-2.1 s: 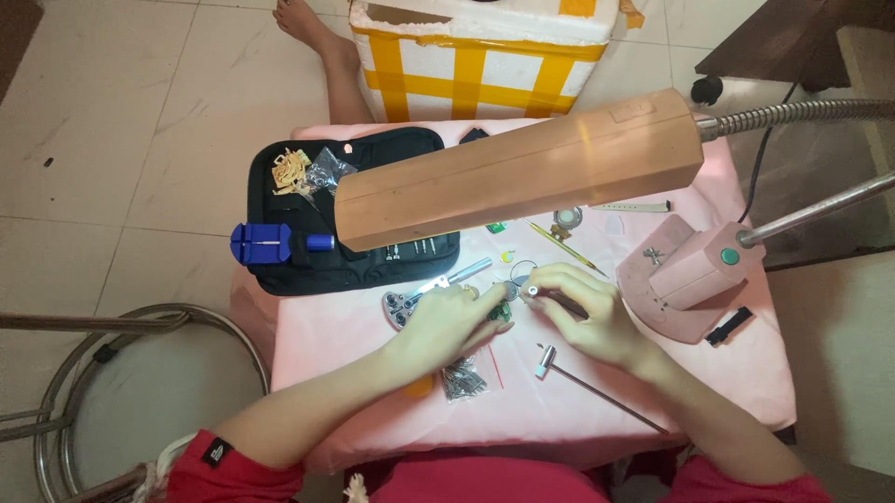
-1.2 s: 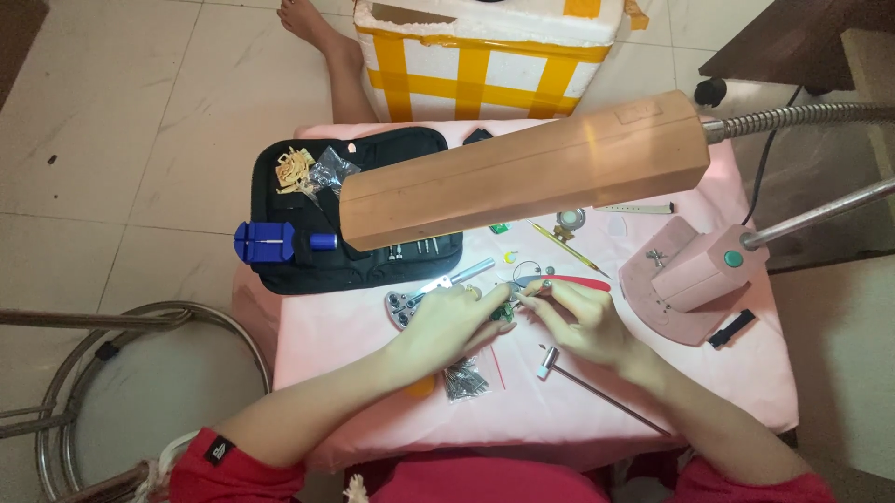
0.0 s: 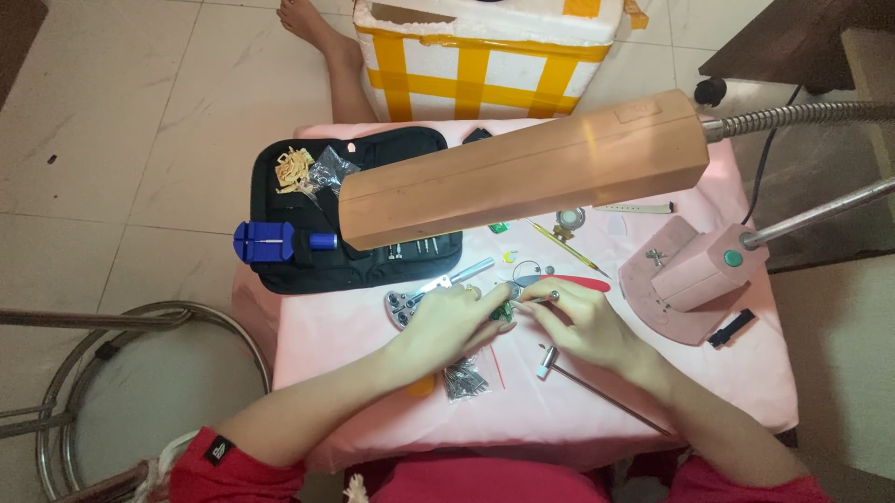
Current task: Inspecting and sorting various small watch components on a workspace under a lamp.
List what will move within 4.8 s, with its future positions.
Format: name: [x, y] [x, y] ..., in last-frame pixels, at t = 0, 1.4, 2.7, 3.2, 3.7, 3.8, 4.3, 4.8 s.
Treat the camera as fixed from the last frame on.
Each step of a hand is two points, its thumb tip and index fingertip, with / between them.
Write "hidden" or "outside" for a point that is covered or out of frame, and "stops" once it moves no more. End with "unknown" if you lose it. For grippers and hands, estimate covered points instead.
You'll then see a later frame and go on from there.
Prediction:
small metal precision screwdriver: [536, 298] [546, 304] [549, 312] [555, 323] stops
metal tweezers: hidden hidden hidden [540, 320] [538, 319] [538, 319] [541, 314] [543, 301]
right hand: [531, 303]/[523, 298] [543, 308]/[527, 307] [551, 313]/[538, 277] [541, 315]/[546, 313] [537, 313]/[539, 312] [538, 312]/[541, 310] [541, 310]/[541, 308] [538, 299]/[541, 300]

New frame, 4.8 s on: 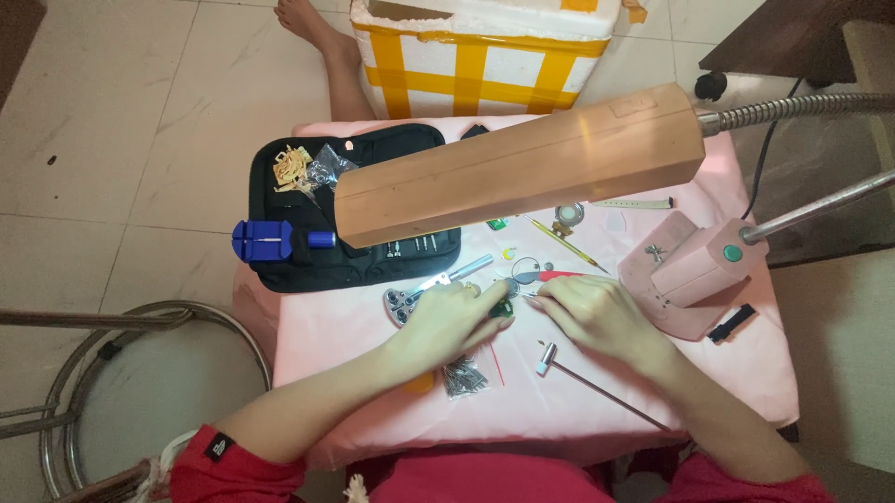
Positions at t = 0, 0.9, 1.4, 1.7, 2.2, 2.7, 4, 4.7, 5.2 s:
metal tweezers: [543, 299] [551, 311] [576, 282] [592, 269] [585, 273] [578, 281] [548, 306] stops
round green watch circuit board: [501, 309] [502, 308] [529, 269] [550, 254] stops
left hand: [505, 319]/[507, 284] [504, 320]/[515, 280] [499, 319]/[494, 287] [497, 317]/[490, 291] [496, 317]/[491, 291] [496, 317]/[490, 294] [482, 318]/[484, 291] [495, 319]/[497, 293] [496, 321]/[497, 294]
right hand: [538, 297]/[540, 298] [542, 312]/[538, 308] [571, 281]/[567, 279] [587, 269]/[584, 270] [576, 271]/[574, 264] [563, 279]/[571, 274] [541, 309]/[538, 302] [542, 310]/[550, 313] [542, 307]/[550, 310]

